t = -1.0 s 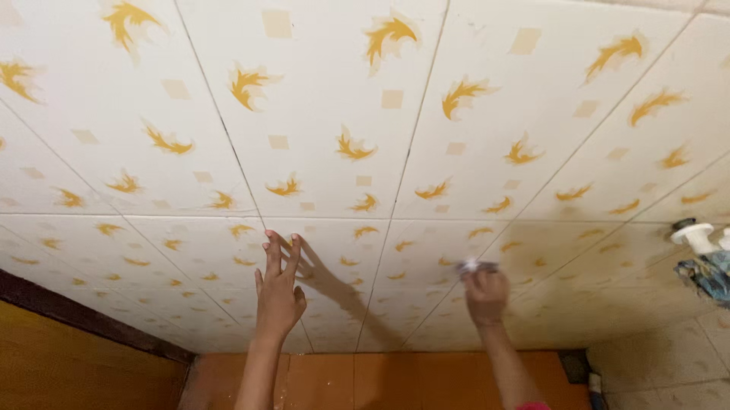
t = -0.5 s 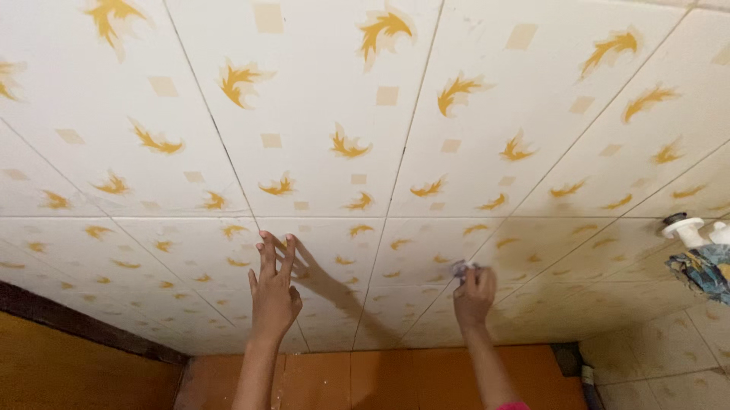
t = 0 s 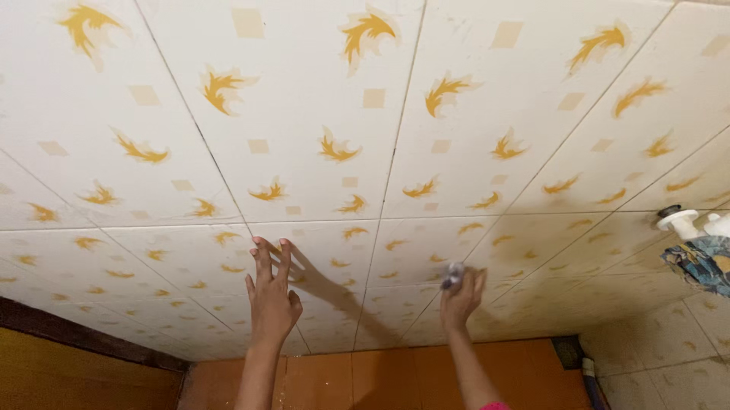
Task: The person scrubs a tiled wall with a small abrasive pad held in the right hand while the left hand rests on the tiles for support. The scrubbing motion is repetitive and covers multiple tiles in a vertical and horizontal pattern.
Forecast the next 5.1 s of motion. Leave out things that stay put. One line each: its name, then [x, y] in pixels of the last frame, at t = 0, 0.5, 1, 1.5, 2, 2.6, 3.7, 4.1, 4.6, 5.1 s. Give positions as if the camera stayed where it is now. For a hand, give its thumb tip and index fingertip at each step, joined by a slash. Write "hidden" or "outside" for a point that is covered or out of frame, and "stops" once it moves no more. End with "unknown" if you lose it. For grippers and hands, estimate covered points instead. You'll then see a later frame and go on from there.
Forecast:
small grey abrasive scrub pad: [453, 277] [448, 283] [445, 292] [448, 285] [446, 294] [454, 294] [444, 293] [432, 291] [477, 263] [497, 241]
left hand: [284, 294]/[285, 239] [290, 295]/[285, 238] [289, 300]/[286, 242] [296, 301]/[285, 242] [298, 304]/[289, 244] [297, 311]/[302, 249] [297, 307]/[299, 249] [289, 302]/[294, 249] [298, 303]/[293, 245] [291, 302]/[290, 247]
right hand: [460, 272]/[463, 264] [452, 282]/[457, 271] [448, 287]/[454, 280] [452, 286]/[458, 275] [452, 296]/[455, 284] [449, 289]/[450, 288] [444, 287]/[442, 288] [433, 282]/[426, 288] [484, 271]/[486, 262] [504, 250]/[509, 238]

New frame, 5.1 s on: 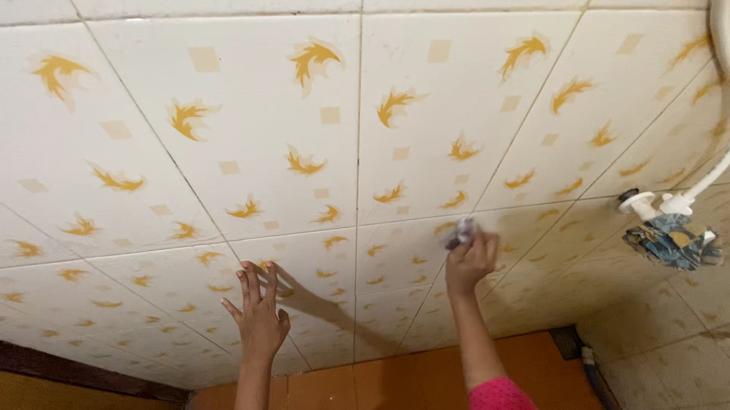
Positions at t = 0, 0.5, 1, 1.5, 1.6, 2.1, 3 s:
small grey abrasive scrub pad: [461, 233] [465, 222] [473, 212] [453, 239] [469, 219] [413, 288] [357, 267]
left hand: [278, 314]/[270, 262] [310, 307]/[321, 260] [300, 291]/[301, 243] [285, 297]/[295, 251] [286, 297]/[296, 251] [304, 304]/[295, 251] [270, 301]/[286, 254]
right hand: [468, 241]/[471, 229] [468, 238]/[470, 230] [479, 227]/[478, 221] [464, 249]/[464, 242] [474, 232]/[475, 226] [414, 293]/[419, 284] [359, 267]/[367, 258]

